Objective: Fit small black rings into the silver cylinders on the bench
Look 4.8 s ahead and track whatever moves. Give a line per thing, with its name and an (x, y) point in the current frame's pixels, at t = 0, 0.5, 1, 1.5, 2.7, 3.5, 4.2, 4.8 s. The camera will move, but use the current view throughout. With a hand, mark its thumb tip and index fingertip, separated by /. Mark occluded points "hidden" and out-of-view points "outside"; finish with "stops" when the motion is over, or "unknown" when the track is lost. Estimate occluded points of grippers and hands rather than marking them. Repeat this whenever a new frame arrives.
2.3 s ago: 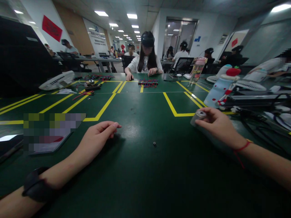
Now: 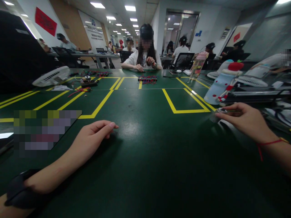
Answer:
silver metal cylinder: (217, 116) (175, 127) (162, 133) (164, 134) (225, 115) stops
small black ring: (205, 113) (184, 120) (158, 128) (154, 141) (154, 141) (231, 108) stops
left hand: (114, 124)/(116, 129) (117, 125)/(118, 129) (156, 128)/(158, 126) (154, 138)/(155, 140) (116, 126)/(117, 129) stops
right hand: (216, 116)/(222, 111) (178, 132)/(177, 120) (161, 143)/(164, 121) (164, 141)/(163, 127) (164, 147)/(159, 133) (232, 109)/(234, 108) (231, 110)/(234, 109) (230, 110)/(233, 110)

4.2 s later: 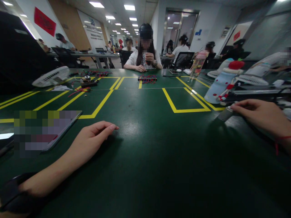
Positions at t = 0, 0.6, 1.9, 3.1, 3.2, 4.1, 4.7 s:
silver metal cylinder: (226, 114) (226, 114) (164, 133) (200, 115) (214, 113) (223, 114) (223, 114)
small black ring: (231, 107) (230, 108) hidden (156, 141) (156, 141) (156, 141) hidden
left hand: (117, 127)/(118, 130) (117, 126)/(118, 130) (147, 132)/(150, 129) (116, 124)/(118, 126) (117, 125)/(118, 128) (117, 126)/(118, 130) (119, 127)/(119, 132)
right hand: (231, 109)/(235, 108) (230, 109)/(234, 109) (165, 144)/(166, 125) (198, 120)/(199, 107) (212, 115)/(215, 105) (177, 134)/(174, 132) (202, 110)/(203, 106)

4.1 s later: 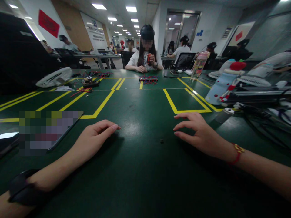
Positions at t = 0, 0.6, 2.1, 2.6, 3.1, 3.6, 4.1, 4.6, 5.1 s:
silver metal cylinder: (225, 115) (225, 115) (225, 115) (221, 115) (166, 137) (165, 137) (164, 138) (205, 115) (222, 116)
small black ring: (162, 141) hidden (228, 108) hidden hidden hidden (156, 144) stops
left hand: (118, 126)/(119, 131) (120, 127)/(119, 132) (119, 128)/(119, 132) (119, 128)/(119, 132) (118, 129)/(118, 133) (166, 133)/(169, 133) (156, 143)/(157, 145) (110, 122)/(113, 124) (110, 124)/(112, 126)
right hand: (177, 135)/(174, 133) (202, 111)/(203, 107) (229, 110)/(230, 107) (223, 113)/(227, 107) (168, 146)/(165, 132) (163, 148)/(165, 126) (164, 148)/(164, 127) (203, 117)/(205, 107) (176, 141)/(172, 126)

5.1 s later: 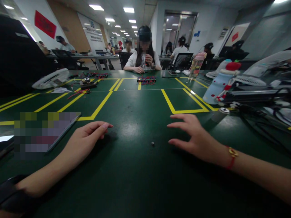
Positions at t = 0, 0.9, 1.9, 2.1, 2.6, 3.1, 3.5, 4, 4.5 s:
silver metal cylinder: (221, 115) (221, 115) (221, 115) (221, 115) (221, 115) (202, 115) (162, 138) stops
small black ring: (153, 144) hidden (223, 108) (224, 108) (224, 109) (207, 114) (190, 120) (162, 129) hidden
left hand: (108, 125)/(111, 127) (108, 126)/(110, 128) (109, 126)/(111, 129) (109, 127)/(111, 129) (109, 127)/(111, 129) (111, 127)/(112, 129) (116, 130)/(117, 131) (159, 130)/(161, 132) (153, 145)/(155, 142)
right hand: (174, 141)/(170, 126) (223, 109)/(224, 109) (223, 109)/(227, 109) (225, 110)/(226, 109) (225, 110)/(227, 109) (204, 119)/(209, 110) (164, 148)/(161, 137) (163, 151)/(161, 134) (163, 151)/(160, 135)

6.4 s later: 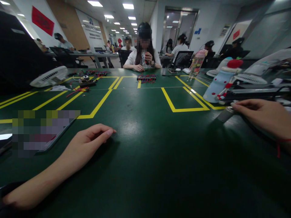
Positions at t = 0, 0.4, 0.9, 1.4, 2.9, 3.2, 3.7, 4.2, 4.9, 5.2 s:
silver metal cylinder: (226, 114) (226, 114) (226, 114) (226, 114) (164, 137) (163, 138) (168, 135) (226, 115) stops
small black ring: (232, 106) (231, 107) (231, 107) (230, 107) hidden (159, 129) (155, 145) stops
left hand: (114, 132)/(115, 134) (114, 132)/(115, 135) (114, 132)/(114, 135) (113, 133)/(113, 135) (163, 138)/(166, 134) (159, 132)/(159, 132) (147, 140)/(148, 135) (108, 130)/(110, 133) (110, 130)/(112, 134) (107, 130)/(109, 134)
right hand: (235, 107)/(237, 108) (233, 108)/(235, 107) (233, 108)/(236, 108) (233, 110)/(233, 108) (166, 148)/(163, 128) (165, 149)/(163, 129) (171, 144)/(167, 125) (216, 118)/(226, 103) (210, 110)/(208, 108) unknown

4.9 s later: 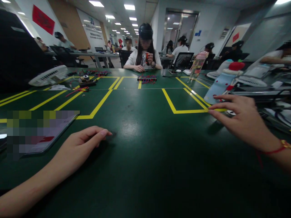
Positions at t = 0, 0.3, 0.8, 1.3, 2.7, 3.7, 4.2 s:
silver metal cylinder: (228, 115) (228, 115) (228, 115) (228, 115) (167, 139) (209, 121) (225, 115)
left hand: (110, 131)/(112, 136) (107, 131)/(109, 135) (105, 132)/(108, 135) (106, 132)/(108, 136) (159, 139)/(159, 138) (108, 126)/(110, 130) (108, 127)/(110, 131)

